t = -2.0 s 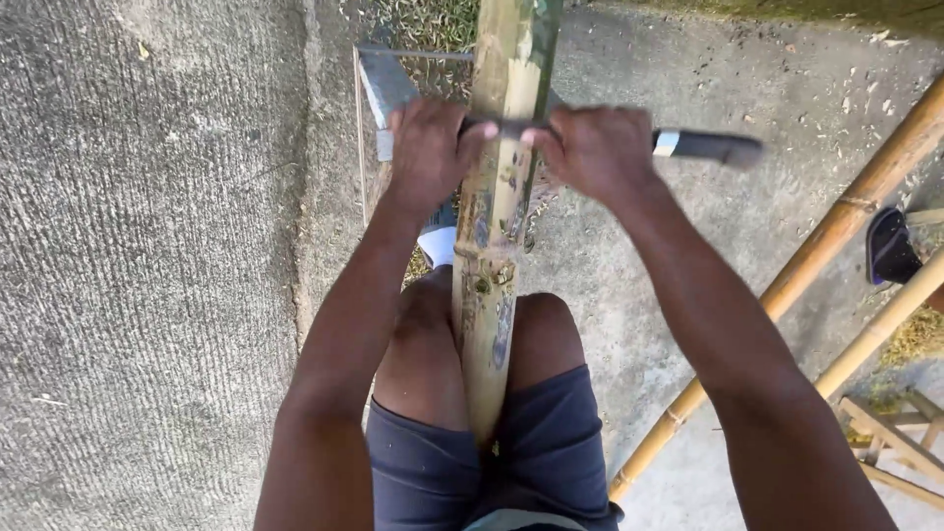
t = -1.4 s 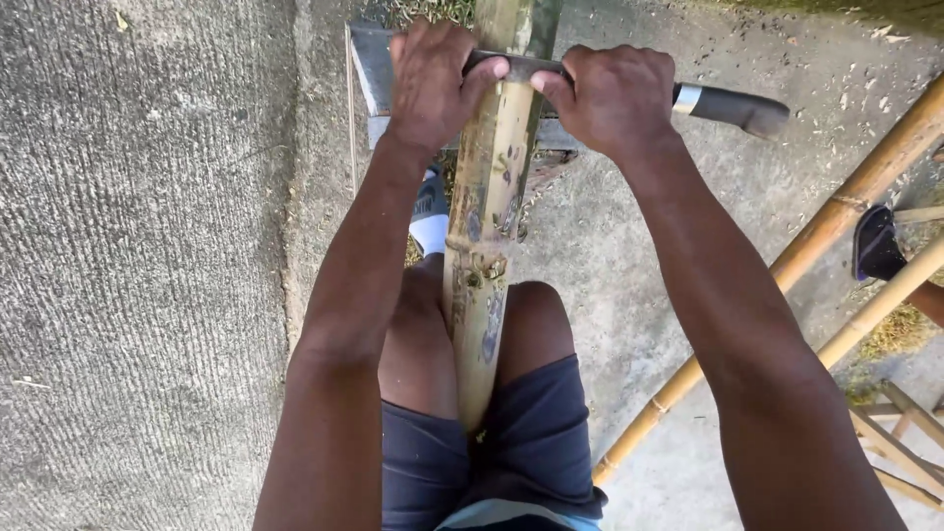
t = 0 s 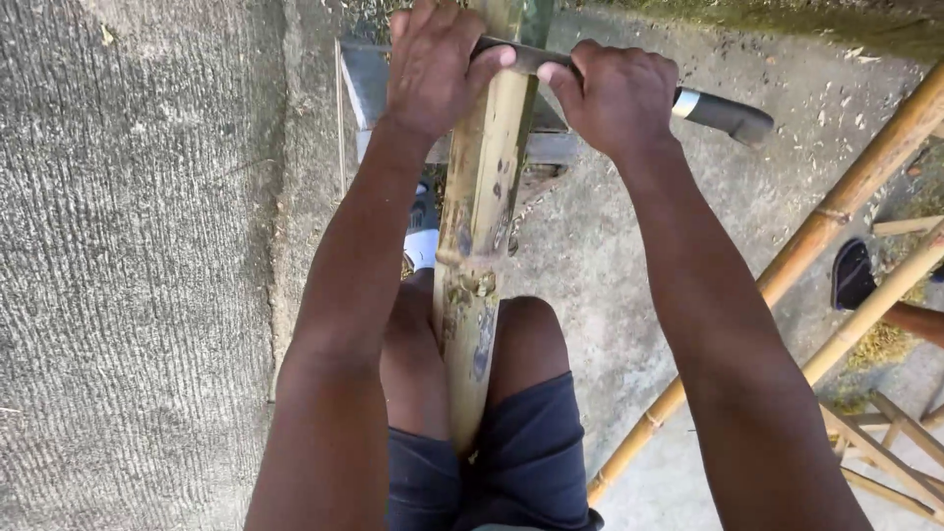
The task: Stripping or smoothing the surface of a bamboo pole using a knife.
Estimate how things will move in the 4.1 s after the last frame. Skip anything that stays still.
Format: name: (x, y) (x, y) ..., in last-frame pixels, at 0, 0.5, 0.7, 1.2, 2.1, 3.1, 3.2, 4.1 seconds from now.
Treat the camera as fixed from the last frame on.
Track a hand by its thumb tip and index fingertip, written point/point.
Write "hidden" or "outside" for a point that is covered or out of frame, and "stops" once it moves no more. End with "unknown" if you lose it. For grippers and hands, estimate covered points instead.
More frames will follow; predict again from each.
long knife with black handle: (546, 60) (520, 169) (508, 223) (520, 173) (504, 272) (515, 225) (509, 268) (533, 135)
left hand: (517, 53)/(482, 34) (492, 170)/(457, 156) (479, 225)/(447, 211) (489, 173)/(457, 159) (472, 271)/(437, 256) (480, 226)/(446, 209) (476, 270)/(444, 252) (505, 135)/(464, 115)
right hand: (541, 71)/(582, 79) (513, 176)/(554, 190) (500, 231)/(540, 239) (516, 174)/(553, 191) (498, 286)/(528, 284) (506, 233)/(538, 241) (502, 275)/(533, 281) (529, 145)/(556, 160)

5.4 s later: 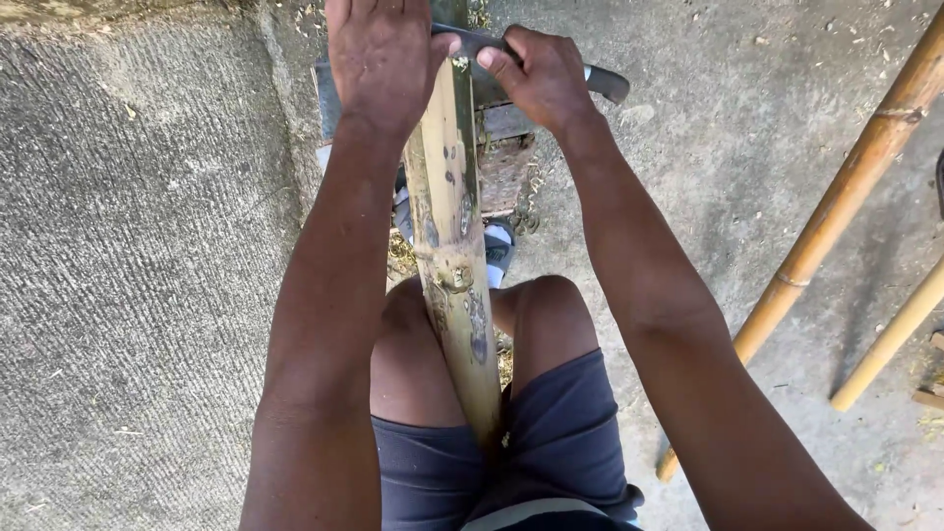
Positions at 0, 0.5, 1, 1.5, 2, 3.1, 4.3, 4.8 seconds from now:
long knife with black handle: (490, 44) (496, 177) (489, 216) (444, 33) (444, 112) (452, 247) hidden outside
left hand: (454, 38)/outside (469, 181)/(430, 170) (457, 227)/(421, 213) (390, 32)/(364, 10) (405, 112)/(374, 117) (422, 260)/(387, 239) unknown
right hand: (478, 54)/(516, 63) (488, 180)/(517, 190) (497, 225)/(517, 223) (432, 47)/(475, 41) (431, 128)/(475, 126) (448, 255)/(479, 247) unknown

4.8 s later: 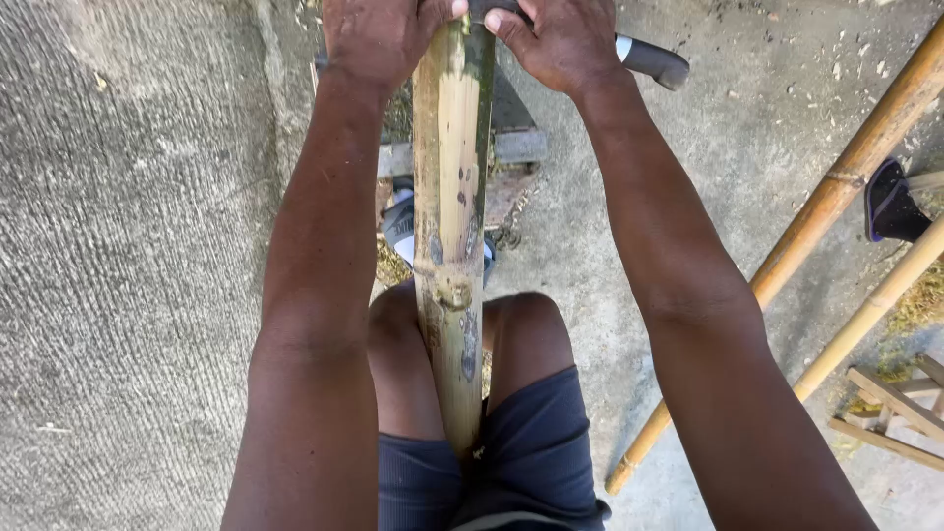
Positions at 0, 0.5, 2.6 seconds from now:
long knife with black handle: (501, 4) (494, 77) (491, 59)
left hand: (451, 1)/outside (466, 78)/(421, 52) unknown
right hand: (490, 26)/(514, 23) (486, 86)/(524, 95) (477, 76)/(519, 82)

